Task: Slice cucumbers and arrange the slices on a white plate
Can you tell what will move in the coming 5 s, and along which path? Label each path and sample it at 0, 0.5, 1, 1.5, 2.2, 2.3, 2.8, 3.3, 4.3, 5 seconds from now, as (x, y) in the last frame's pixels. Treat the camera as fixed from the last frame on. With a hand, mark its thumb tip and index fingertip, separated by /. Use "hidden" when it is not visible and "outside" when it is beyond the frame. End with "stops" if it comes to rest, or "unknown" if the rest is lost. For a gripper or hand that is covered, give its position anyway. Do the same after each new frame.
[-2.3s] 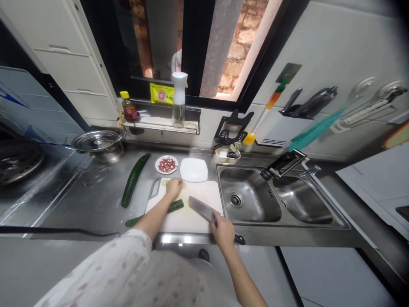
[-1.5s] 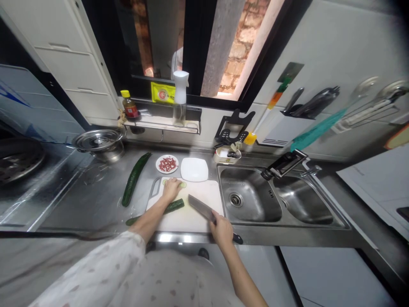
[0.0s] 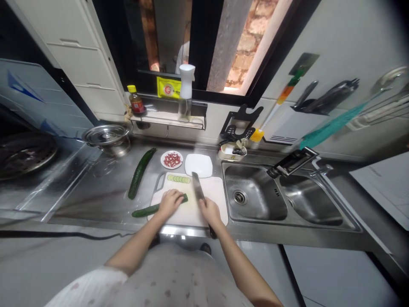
kitchen knife with black handle: (201, 198) (193, 201) (192, 202) (191, 202) (190, 199) (190, 198) (194, 210) (191, 204) (193, 209) (192, 208)
right hand: (202, 200)/(201, 202) (196, 204)/(195, 205) (195, 206)/(194, 206) (195, 206)/(194, 206) (192, 203)/(192, 201) (192, 203)/(191, 200) (198, 217)/(197, 215) (195, 210)/(193, 209) stops

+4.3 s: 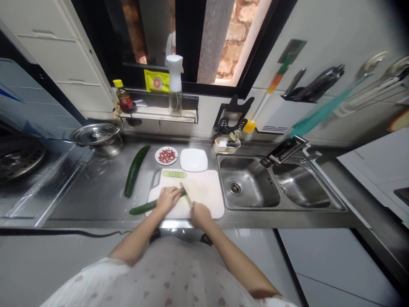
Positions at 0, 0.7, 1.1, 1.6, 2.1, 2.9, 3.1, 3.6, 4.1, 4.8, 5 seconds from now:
kitchen knife with black handle: (190, 202) (190, 201) (188, 199) (190, 202) (186, 196) (189, 201) (190, 201) (187, 197) (186, 195) (189, 202) (186, 196)
right hand: (194, 208)/(193, 207) (193, 205)/(191, 205) (192, 204)/(190, 203) (194, 208)/(192, 207) (191, 202)/(189, 201) (193, 205)/(191, 205) (193, 206)/(192, 205) (192, 202)/(189, 202) (189, 200)/(187, 198) (194, 209)/(192, 208) (191, 202)/(188, 200)

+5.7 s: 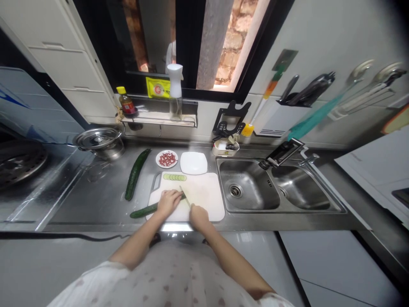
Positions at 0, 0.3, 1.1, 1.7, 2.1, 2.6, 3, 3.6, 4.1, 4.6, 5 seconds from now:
kitchen knife with black handle: (190, 205) (194, 212) (205, 206) (205, 205) (206, 206) (209, 207) (210, 206) (210, 205) (212, 204) (209, 201) (209, 200)
cucumber with cut end: (157, 206) (157, 206) (156, 207) (157, 206) (157, 206) (157, 206) (157, 206) (157, 206) (157, 206) (158, 204) (145, 190)
small stack of cucumber slices: hidden hidden (196, 198) (195, 197) (195, 197) (187, 182) (186, 178) stops
left hand: (180, 197)/(183, 193) (180, 197)/(183, 193) (178, 195)/(180, 190) (195, 197)/(194, 192) (196, 199)/(196, 196) (184, 183)/(184, 182) (183, 177)/(185, 176) (184, 176)/(185, 179) (179, 190)/(177, 185) (167, 205)/(170, 196) (153, 186)/(148, 181)
right hand: (194, 211)/(192, 209) (198, 218)/(195, 216) (212, 211)/(209, 205) (210, 209)/(208, 199) (211, 210)/(208, 200) (216, 213)/(214, 203) (217, 213)/(215, 203) (217, 213)/(215, 203) (218, 210)/(216, 201) (214, 207)/(213, 199) (213, 205)/(213, 199)

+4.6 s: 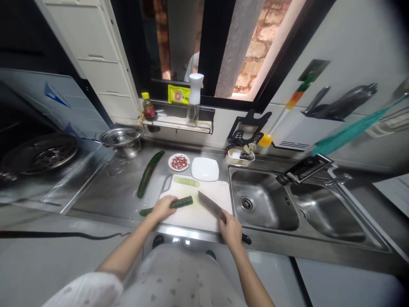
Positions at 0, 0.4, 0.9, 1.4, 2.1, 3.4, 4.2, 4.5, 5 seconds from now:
kitchen knife with black handle: (218, 211) (218, 210) (218, 209) (220, 206) (220, 209) (202, 212) (202, 210) (200, 212) (198, 208)
cucumber with cut end: (166, 206) (156, 190) (155, 191) (154, 191) (152, 196) stops
small stack of cucumber slices: (191, 182) (191, 182) (191, 182) (191, 182) (191, 183) (183, 196) stops
left hand: (174, 209)/(178, 200) (163, 188)/(159, 182) (162, 187)/(157, 182) (160, 187)/(156, 185) (193, 186)/(193, 182) (179, 194)/(178, 191) stops
right hand: (222, 219)/(222, 210) (222, 216)/(222, 210) (222, 214)/(222, 211) (221, 212)/(220, 210) (220, 210)/(218, 215) (207, 216)/(206, 217) (208, 214)/(206, 214) (207, 218)/(204, 217) (205, 213)/(202, 213)

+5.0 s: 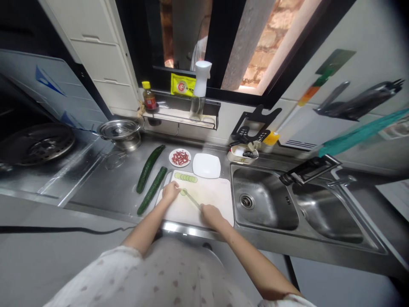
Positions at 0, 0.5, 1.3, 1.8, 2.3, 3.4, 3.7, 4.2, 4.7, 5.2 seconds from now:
kitchen knife with black handle: (199, 206) (200, 206) (199, 204) (199, 205) (204, 210) (210, 210) stops
small stack of cucumber slices: (183, 192) (183, 191) (183, 192) (183, 192) (184, 192) (176, 182) (176, 182) (176, 182) (176, 183) hidden
left hand: (179, 189)/(178, 187) (180, 189)/(178, 187) (180, 189)/(178, 187) (180, 189)/(178, 187) (180, 190)/(181, 188) (173, 180)/(174, 180) (173, 181)/(173, 181) (183, 180)/(184, 179) (193, 180)/(195, 180) (190, 184)/(190, 183)
right hand: (205, 211)/(202, 210) (205, 211)/(203, 210) (204, 208)/(201, 208) (205, 209)/(202, 209) (210, 214)/(207, 214) (213, 216)/(212, 217) stops

